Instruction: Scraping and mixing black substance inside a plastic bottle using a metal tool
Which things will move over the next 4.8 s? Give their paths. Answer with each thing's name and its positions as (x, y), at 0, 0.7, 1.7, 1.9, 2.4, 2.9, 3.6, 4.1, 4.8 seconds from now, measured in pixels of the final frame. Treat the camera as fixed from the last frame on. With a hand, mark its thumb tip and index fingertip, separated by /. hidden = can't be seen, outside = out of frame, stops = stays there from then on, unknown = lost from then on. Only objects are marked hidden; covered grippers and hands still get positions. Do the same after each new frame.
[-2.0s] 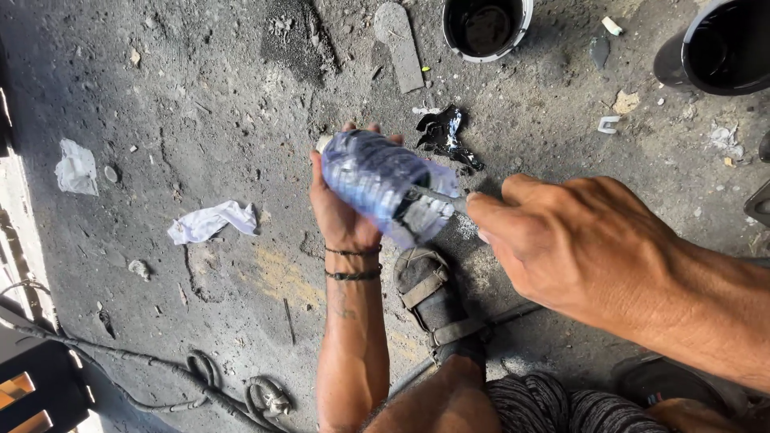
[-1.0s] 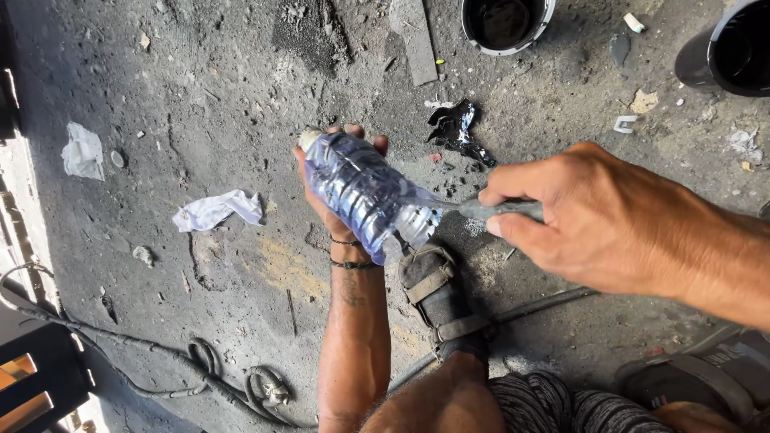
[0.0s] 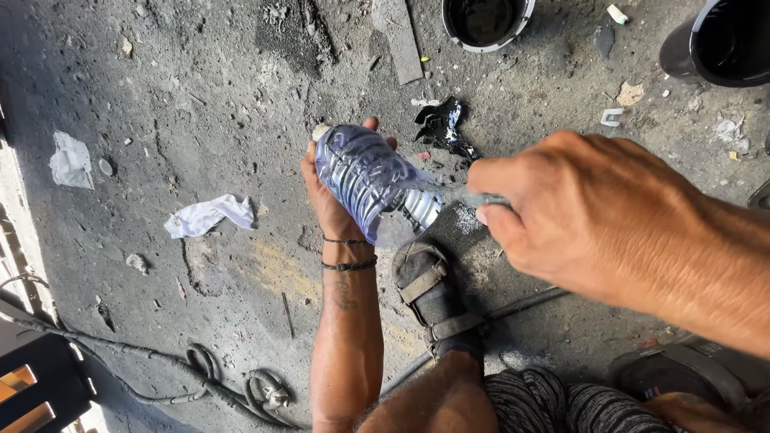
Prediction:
cut clear plastic bottle: (371, 183) (375, 182) (372, 163) (376, 154) (374, 171) (257, 191) (303, 173) (321, 168) (327, 178)
gray-handled metal scraping tool: (457, 195) (465, 206) (492, 193) (479, 175) (448, 183) (514, 164) (449, 184) (418, 172) (398, 172)
left hand: (301, 142)/(346, 121) (306, 135)/(344, 115) (306, 148)/(335, 125) (302, 149)/(333, 124) (305, 145)/(351, 127) (227, 188)/(195, 183) (236, 175)/(255, 144) (278, 174)/(250, 160) (258, 174)/(288, 125)
right hand: (507, 203)/(509, 222) (498, 220)/(489, 212) (535, 214)/(524, 202) (522, 193)/(513, 174) (491, 195)/(477, 188) (564, 176)/(551, 162) (513, 211)/(491, 180) (455, 191)/(446, 172) (443, 197)/(413, 157)

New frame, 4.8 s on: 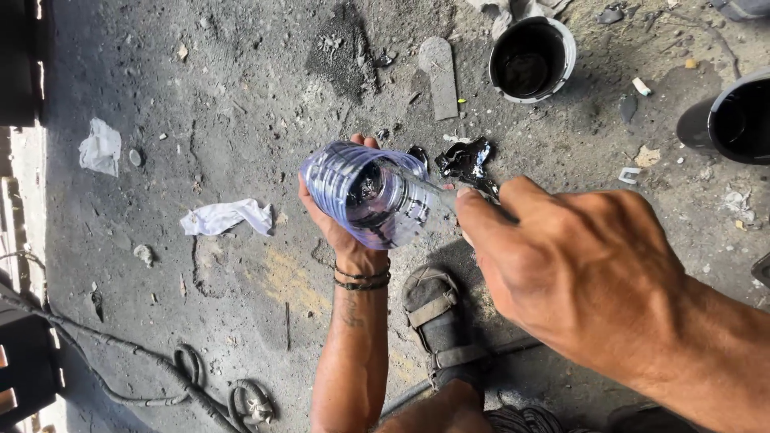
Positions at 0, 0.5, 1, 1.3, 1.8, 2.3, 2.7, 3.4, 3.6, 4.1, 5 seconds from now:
cut clear plastic bottle: (365, 192) (369, 199) (384, 199) (382, 195) (370, 194) (363, 196) (372, 203) (376, 200) (375, 199) (377, 214) (373, 205)
gray-handled metal scraping tool: (448, 196) (436, 188) (446, 182) (435, 173) (428, 165) (414, 169) (423, 176) (434, 183) (426, 177) (402, 192) (455, 197)
left hand: (302, 178)/(338, 139) (305, 172)/(356, 134) (315, 164)/(367, 132) (311, 151)/(363, 123) (313, 145)/(362, 122) (319, 153)/(365, 134) (324, 150)/(367, 135) (328, 162)/(370, 149) (325, 166)/(378, 152) (322, 155)/(367, 139) (313, 170)/(342, 145)
right hand: (486, 224)/(463, 185) (465, 218)/(446, 186) (494, 217)/(487, 205) (486, 179)/(501, 206) (472, 162)/(504, 192) (459, 182)/(450, 169) (462, 185)/(476, 187) (474, 212)/(455, 171) (461, 203)/(450, 168) (456, 193)/(468, 196) (487, 218)/(483, 190)

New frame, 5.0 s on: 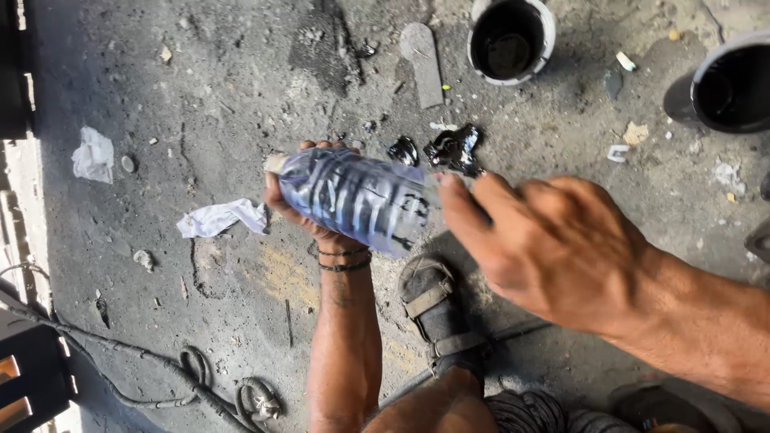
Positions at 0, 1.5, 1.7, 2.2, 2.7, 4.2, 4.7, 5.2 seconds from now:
cut clear plastic bottle: (354, 197) (345, 168) (343, 167) (331, 198) (350, 196) (358, 203) (354, 191) (332, 176)
gray-handled metal scraping tool: (431, 182) (402, 173) (403, 174) (377, 187) (393, 165) (390, 168) (423, 163) (450, 160)
left hand: (289, 165)/(315, 138) (253, 164)/(299, 131) (245, 167)/(284, 148) (245, 162)/(285, 146) (256, 166)/(298, 154) (291, 144)/(335, 141) (268, 150)/(310, 150) (242, 145)/(289, 132)
right hand: (465, 201)/(458, 172) (472, 202)/(428, 148) (472, 205)/(430, 153) (452, 207)/(420, 164) (451, 164)/(426, 149) (449, 159)/(466, 174) (457, 168)/(456, 172) (501, 149)/(476, 157)

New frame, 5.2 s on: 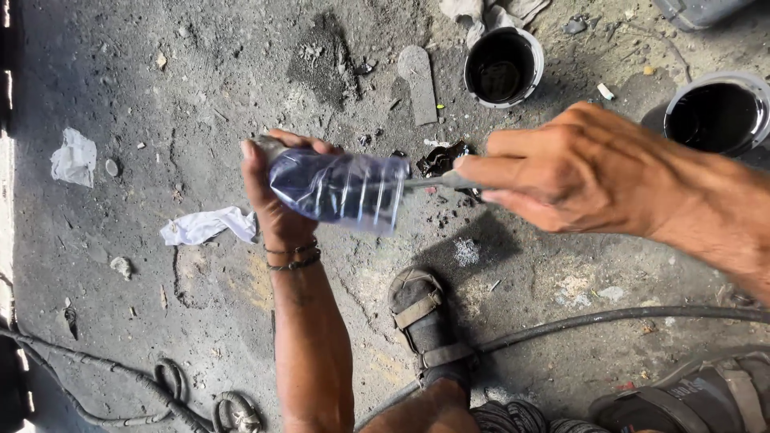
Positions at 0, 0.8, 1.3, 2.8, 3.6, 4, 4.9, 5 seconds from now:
cut clear plastic bottle: (334, 188) (320, 182) (314, 184) (350, 191) (335, 195) (330, 198) (334, 192) (334, 192)
gray-handled metal scraping tool: (450, 180) (499, 170) (480, 174) (444, 183) (379, 197) (358, 206) (351, 172) (350, 170)
left hand: (250, 150)/(297, 142) (249, 173)/(268, 160) (243, 160)/(259, 145) (246, 156)/(297, 142) (312, 138)/(348, 131) (316, 146)/(352, 137) (320, 155)/(358, 143) (319, 155)/(358, 143)
right hand: (498, 173)/(475, 179) (558, 192)/(537, 161) (549, 155)/(511, 159) (477, 196)/(455, 167) (418, 208)/(431, 218) (400, 231)/(383, 190) (366, 180)/(391, 185) (359, 173)/(405, 192)

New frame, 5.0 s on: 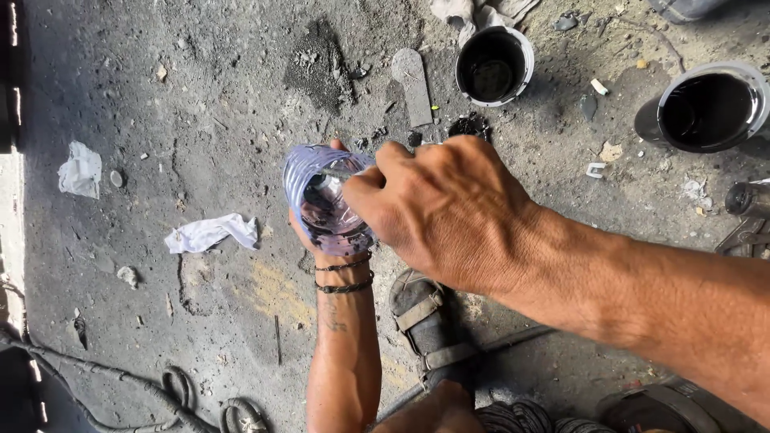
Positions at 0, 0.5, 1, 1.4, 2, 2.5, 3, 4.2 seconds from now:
cut clear plastic bottle: (331, 198) (330, 193) (324, 197) (323, 182) (336, 192) (333, 195) (336, 198) (354, 187)
gray-handled metal scraping tool: (342, 177) (357, 179) (350, 181) (355, 184) (363, 187) (368, 189) hidden (400, 170)
left hand: (315, 162)/(352, 149) (303, 157)/(340, 143) (293, 161)/(330, 143) (287, 162)/(325, 144) (290, 160)/(328, 139) (293, 162)/(329, 140) (297, 163)/(325, 139) (312, 160)/(339, 150)
right hand: (351, 179)/(397, 197) (359, 172)/(413, 196) (370, 182)/(400, 195) (349, 185)/(378, 186) (385, 174)/(386, 173) (391, 191)/(418, 202) (380, 186)/(392, 182) (381, 176)/(424, 200)

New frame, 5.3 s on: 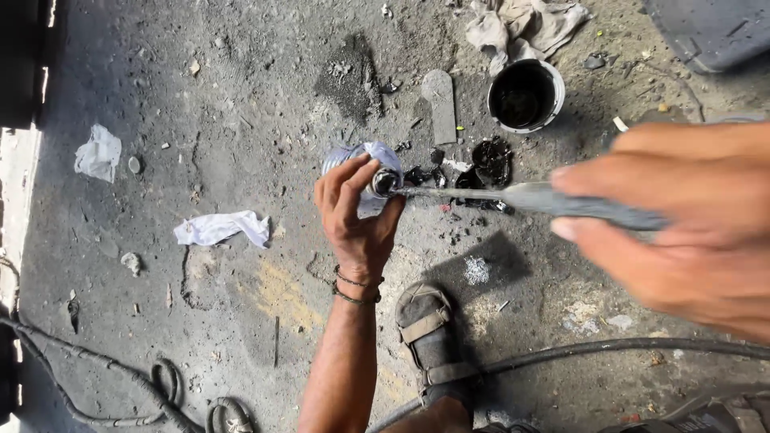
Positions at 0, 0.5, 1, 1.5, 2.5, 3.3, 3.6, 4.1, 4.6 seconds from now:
cut clear plastic bottle: (363, 177) (388, 195) (389, 208) (384, 215) (392, 211) (374, 183) (366, 185) (360, 199) (364, 195)
gray-handled metal scraping tool: (525, 197) (525, 190) (480, 198) (501, 185) (450, 218) (442, 189) (442, 196) (450, 213) (461, 214)
left hand: (406, 189)/(379, 164) (425, 199)/(390, 167) (408, 193)/(377, 186) (394, 191)/(370, 182) (333, 178)/(364, 167) (325, 182)/(361, 150) (296, 208)/(341, 161) (295, 214)/(335, 170) (300, 200)/(338, 172)
right hand: (578, 217)/(562, 191) (580, 210)/(574, 208) (515, 224)/(526, 205) (539, 189)/(571, 212) (490, 229)/(489, 226) (482, 198)/(513, 224) (494, 200)/(529, 219) (486, 228)/(528, 255) (514, 216)/(540, 241)

